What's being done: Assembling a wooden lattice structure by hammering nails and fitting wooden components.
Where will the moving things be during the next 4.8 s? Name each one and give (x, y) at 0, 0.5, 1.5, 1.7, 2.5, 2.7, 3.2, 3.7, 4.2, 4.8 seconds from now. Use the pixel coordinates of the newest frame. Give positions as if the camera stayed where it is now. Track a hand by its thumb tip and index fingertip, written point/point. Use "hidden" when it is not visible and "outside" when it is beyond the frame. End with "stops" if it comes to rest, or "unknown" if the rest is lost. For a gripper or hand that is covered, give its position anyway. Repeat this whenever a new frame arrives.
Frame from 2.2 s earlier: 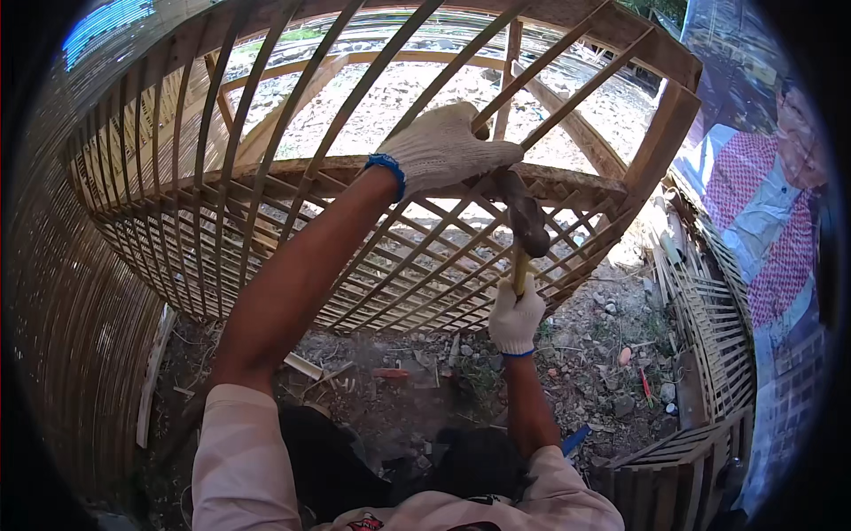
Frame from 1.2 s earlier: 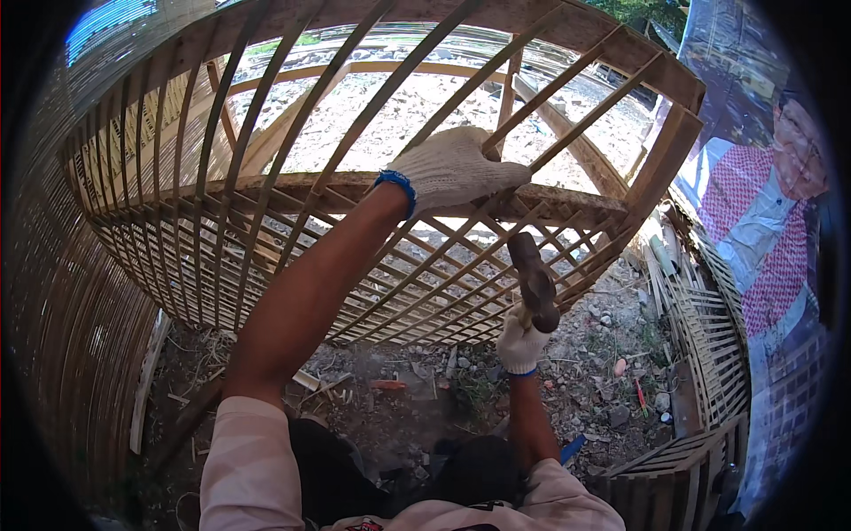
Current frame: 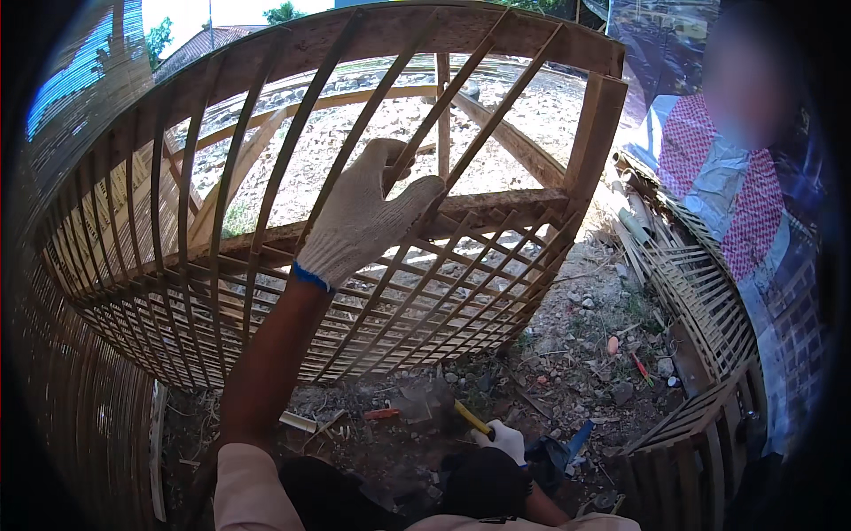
ball-peen hammer with yellow handle: (471, 418) (474, 423) (474, 423) (474, 423) (474, 423) (474, 423) (474, 423) (474, 423) (474, 423) (523, 433)
left hand: (437, 186)/(400, 160) (600, 140)/(559, 119) (623, 96)/(579, 50) (630, 90)/(584, 54) (553, 29)/(573, 38) (556, 28)/(578, 42) (532, 92)/(488, 98) (500, 108)/(451, 156) (522, 103)/(469, 62) (483, 173)/(439, 152)
right hand: (474, 429)/(485, 427) (657, 164)/(636, 149) (610, 29)/(596, 28) (627, 31)/(604, 34) (658, 25)/(625, 31) (633, 34)/(597, 53) (599, 48)/(570, 71) (595, 73)/(564, 101) (492, 430)/(502, 417) (534, 475)/(538, 476)

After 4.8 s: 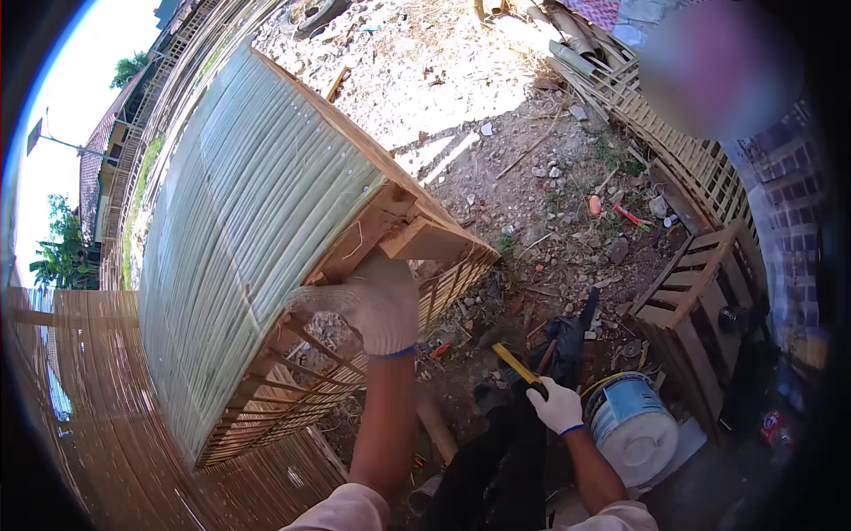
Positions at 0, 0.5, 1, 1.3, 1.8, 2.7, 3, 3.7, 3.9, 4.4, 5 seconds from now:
ball-peen hammer with yellow handle: (516, 365) (561, 324) (553, 123) (459, 100) (437, 186) (427, 196) (440, 191) (431, 173) (421, 151) (434, 154) (437, 180)
left hand: (380, 251)/(342, 251) (342, 310)/(366, 283) (360, 342)/(375, 299) (370, 332)/(371, 294) (361, 354)/(333, 356) (315, 322)/(294, 302) (308, 313)/(290, 300) (345, 319)/(321, 296) (339, 314)/(317, 320) (335, 295)/(311, 289) (369, 338)/(346, 325)
right hand: (531, 392)/(541, 385) (577, 345)/(584, 326) (583, 122)/(578, 125) (484, 93)/(501, 113) (449, 173)/(470, 203) (434, 176)/(462, 203) (451, 173)/(474, 206) (454, 159)/(453, 182) (449, 146)/(433, 161) (454, 155)/(433, 154) (464, 173)/(465, 191)

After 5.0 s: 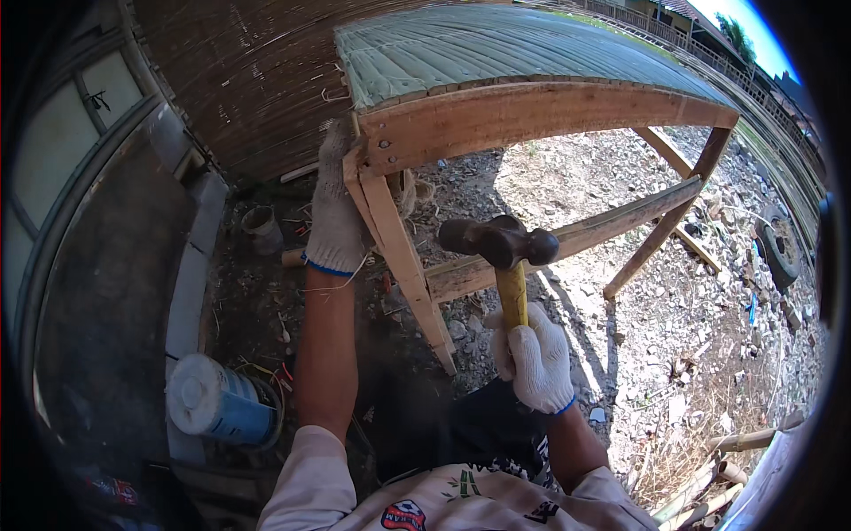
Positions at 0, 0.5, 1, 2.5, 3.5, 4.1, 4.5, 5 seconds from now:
ball-peen hammer with yellow handle: (511, 285) (449, 266) (479, 280) (362, 232) (444, 260) (455, 251) (403, 233) (374, 282)
left hand: (327, 146)/(363, 138) (234, 112)/(268, 83) (283, 226)/(299, 196) (353, 106)/(382, 91) (370, 83)/(441, 70) (381, 81)/(450, 82) (377, 103)/(409, 99) (374, 87)/(436, 74)
right hand: (510, 326)/(490, 322) (464, 307)/(434, 326) (488, 325)/(465, 326) (387, 280)/(418, 273) (458, 312)/(486, 306) (472, 298)/(521, 304) (435, 280)/(474, 268) (410, 330)/(443, 317)

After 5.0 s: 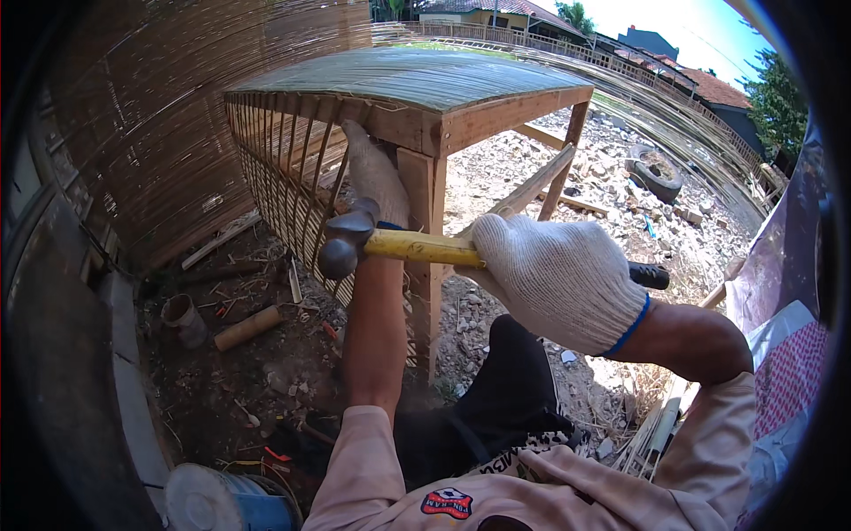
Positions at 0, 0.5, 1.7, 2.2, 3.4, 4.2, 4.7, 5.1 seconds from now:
ball-peen hammer with yellow handle: (432, 248) (430, 273) (375, 372) (483, 202) (458, 170) (442, 185) (568, 201) (496, 176)
left hand: (344, 116)/(376, 105) (361, 108)/(392, 103) (355, 113)/(381, 107) (345, 121)/(379, 112) (438, 147)/(360, 103) (390, 177)/(336, 141) (412, 165)/(394, 175) (414, 151)/(403, 170)
right hand: (477, 269)/(501, 243) (474, 265)/(495, 238) (436, 322)/(450, 303) (519, 221)/(539, 203) (426, 159)/(434, 179) (456, 190)/(457, 209) (542, 208)/(542, 188) (487, 194)/(487, 180)

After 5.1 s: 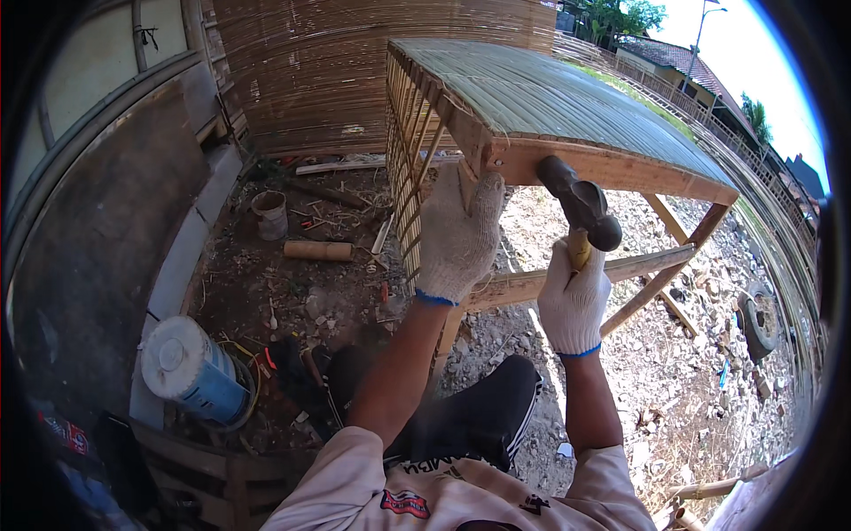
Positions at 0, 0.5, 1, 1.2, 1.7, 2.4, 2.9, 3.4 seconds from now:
ball-peen hammer with yellow handle: (578, 239) (631, 240) (404, 93) (451, 125) (413, 126) (653, 255) (575, 300) (517, 274)
left hand: (489, 171)/(479, 186) (447, 143)/(499, 149) (438, 112)/(450, 95) (471, 114)/(488, 107) (458, 117)/(482, 103) (527, 187)/(490, 165) (482, 201)/(512, 96) (496, 126)/(502, 94)
right hand: (558, 252)/(567, 238) (610, 260)/(615, 245) (422, 88)/(399, 70) (466, 118)/(442, 104) (427, 129)/(415, 104) (634, 270)/(622, 253) (569, 318)/(576, 288) (520, 303)/(542, 282)

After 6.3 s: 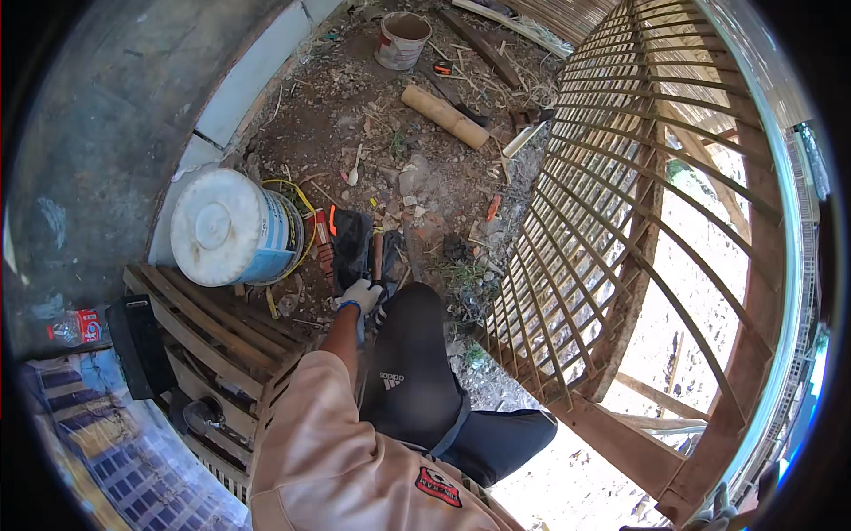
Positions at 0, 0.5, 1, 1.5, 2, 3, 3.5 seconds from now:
ball-peen hammer with yellow handle: hidden (715, 479) (764, 363) (517, 190) (374, 160) (346, 138) (391, 175)
left hand: (379, 288)/(369, 282) (312, 382)/(312, 386) (267, 199)/(272, 217) outside/(358, 6) (404, 47)/(402, 50) (442, 11)/(443, 14) (754, 273)/(753, 294)
right hand: (715, 507)/(725, 506) (708, 486)/(700, 473) (763, 355)/(730, 363) (518, 176)/(512, 220) (377, 159)/(353, 156) (356, 127)/(337, 125) (402, 154)/(391, 138)

